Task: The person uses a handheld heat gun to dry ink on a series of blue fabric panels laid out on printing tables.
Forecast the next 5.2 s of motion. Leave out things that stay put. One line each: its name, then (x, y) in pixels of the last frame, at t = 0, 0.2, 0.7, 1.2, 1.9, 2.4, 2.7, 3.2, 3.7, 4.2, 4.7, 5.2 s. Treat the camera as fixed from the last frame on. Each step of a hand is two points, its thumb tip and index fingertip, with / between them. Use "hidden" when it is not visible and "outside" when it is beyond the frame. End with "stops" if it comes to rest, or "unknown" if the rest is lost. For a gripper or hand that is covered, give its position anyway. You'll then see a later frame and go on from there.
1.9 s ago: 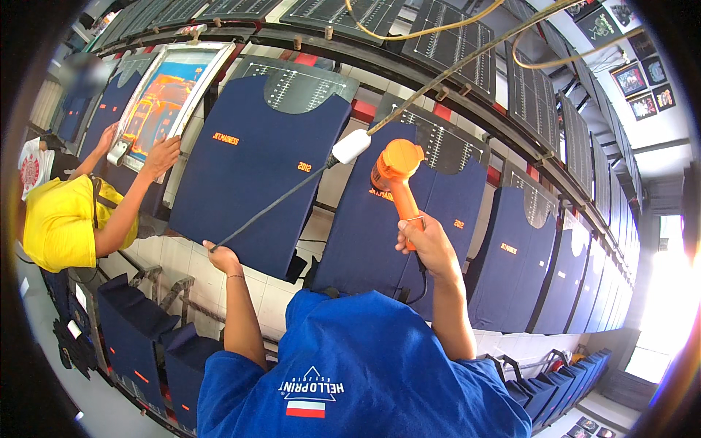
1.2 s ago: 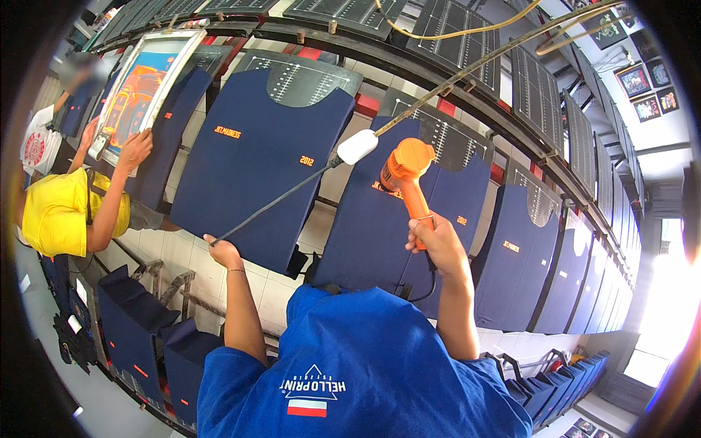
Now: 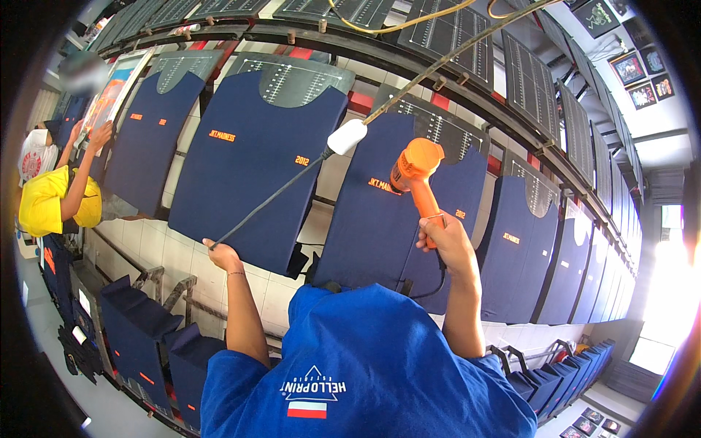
orange heat gun: (417, 171) (420, 171) (424, 172) (430, 174) (429, 181) (387, 160) (422, 180) (388, 208) (223, 156) (194, 106) stops
power cord with white socket: (346, 137) (346, 139) (351, 147) (344, 135) (352, 148) (354, 138) (358, 135) (308, 144) (212, 100) (231, 103) (243, 92) (244, 93)
left hand: (203, 239)/(218, 243) (202, 240)/(216, 243) (202, 239)/(216, 242) (203, 239)/(215, 242) (202, 239)/(215, 244) (204, 238)/(218, 240) (207, 235)/(220, 237) (172, 234)/(186, 242) (126, 195)/(136, 206) (126, 189)/(130, 202) stops
right hand: (421, 218)/(420, 223) (424, 220)/(423, 224) (428, 221)/(428, 225) (433, 223)/(431, 228) (433, 228)/(431, 232) (397, 211)/(394, 213) (428, 231)/(421, 229) (392, 268)/(385, 249) (224, 205)/(234, 204) (190, 142)/(201, 146) (188, 143)/(198, 147) (186, 147)/(196, 149)

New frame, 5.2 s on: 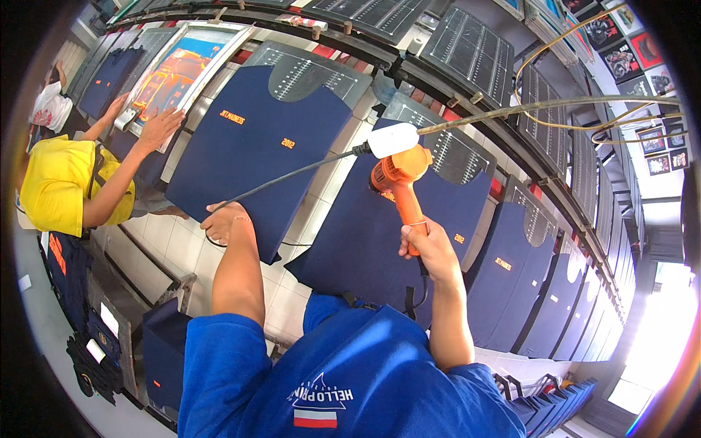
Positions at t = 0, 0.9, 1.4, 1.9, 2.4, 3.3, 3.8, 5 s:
orange heat gun: (402, 175) (404, 176) (410, 178) (413, 180) (421, 183) (426, 187) (431, 194) (496, 224)
right hand: (402, 226)/(402, 226) (406, 226)/(406, 229) (410, 231)/(411, 233) (415, 232)/(414, 233) (421, 234)/(420, 236) (428, 239)/(427, 239) (435, 243)/(433, 243) (483, 275)/(480, 251)

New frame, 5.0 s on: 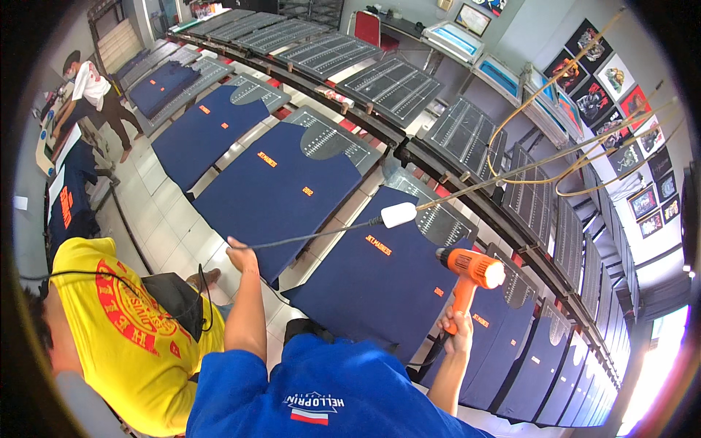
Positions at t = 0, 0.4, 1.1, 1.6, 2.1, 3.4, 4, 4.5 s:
orange heat gun: (470, 273) (493, 325) (494, 368) (493, 368) (496, 371) (495, 370) (492, 356) (485, 312)
power cord with white socket: (398, 215) (417, 266) (457, 274) (441, 269) (455, 283) (451, 273) (454, 274) (420, 306)
left hand: (230, 237)/(235, 247) (278, 315)/(277, 321) (375, 347)/(367, 330) (361, 320)/(358, 320) (364, 321)/(359, 322) (363, 321)/(358, 322) (363, 318)/(356, 321) (337, 375)/(333, 374)
right hand: (456, 313)/(455, 297) (478, 351)/(475, 335) (482, 375)/(480, 367) (479, 376)/(478, 366) (484, 376)/(483, 367) (488, 375)/(484, 366) (468, 373)/(471, 356) (462, 346)/(456, 310)

